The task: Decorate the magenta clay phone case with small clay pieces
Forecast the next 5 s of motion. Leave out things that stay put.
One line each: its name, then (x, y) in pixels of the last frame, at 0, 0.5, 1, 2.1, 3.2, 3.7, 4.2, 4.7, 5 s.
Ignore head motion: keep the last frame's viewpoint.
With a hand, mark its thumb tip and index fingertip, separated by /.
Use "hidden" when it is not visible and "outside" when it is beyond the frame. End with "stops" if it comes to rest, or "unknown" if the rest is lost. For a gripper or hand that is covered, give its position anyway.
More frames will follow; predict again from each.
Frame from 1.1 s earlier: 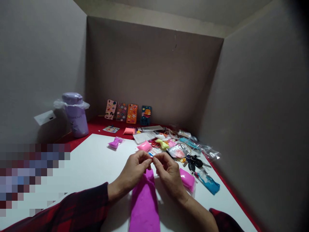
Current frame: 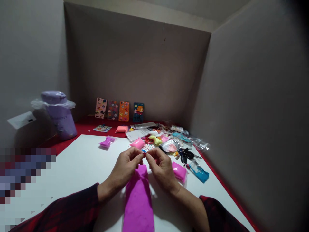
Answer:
left hand: (146, 153)/(143, 159) (147, 155)/(145, 159) (146, 155)/(144, 159) (144, 154)/(144, 159) (139, 157)/(140, 155) (134, 161)/(137, 160) (135, 160)/(136, 159) (140, 158)/(143, 159) (140, 158)/(142, 161)
right hand: (148, 154)/(147, 159) (147, 154)/(146, 160) (147, 155)/(146, 160) (147, 154)/(148, 158) (149, 153)/(149, 160) (147, 159)/(148, 165) (158, 145)/(156, 150) (146, 157)/(144, 160) (147, 157)/(144, 159)

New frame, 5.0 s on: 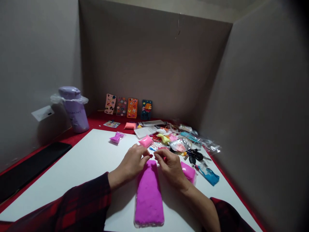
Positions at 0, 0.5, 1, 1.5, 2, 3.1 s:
red clay packet: (163, 150) (164, 151) (162, 150) (162, 149) (161, 151) (157, 144)
left hand: (149, 156)/(151, 159) (149, 160)/(149, 165) (150, 159)/(147, 162) (149, 157)/(148, 160) (147, 154)/(147, 158) (151, 153)/(151, 158)
right hand: (157, 154)/(153, 157) (158, 162)/(152, 161) (160, 154)/(155, 154) (159, 153)/(156, 154) (164, 149)/(161, 152) (157, 155)/(154, 157)

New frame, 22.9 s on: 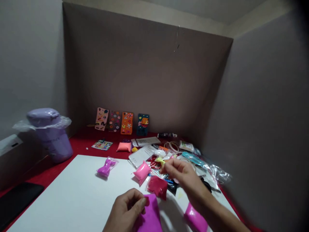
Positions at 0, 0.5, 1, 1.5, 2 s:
right hand: (165, 162)/(163, 172) (160, 201)/(162, 212) (162, 201)/(164, 214) (164, 200)/(165, 213) (164, 207)/(161, 214)

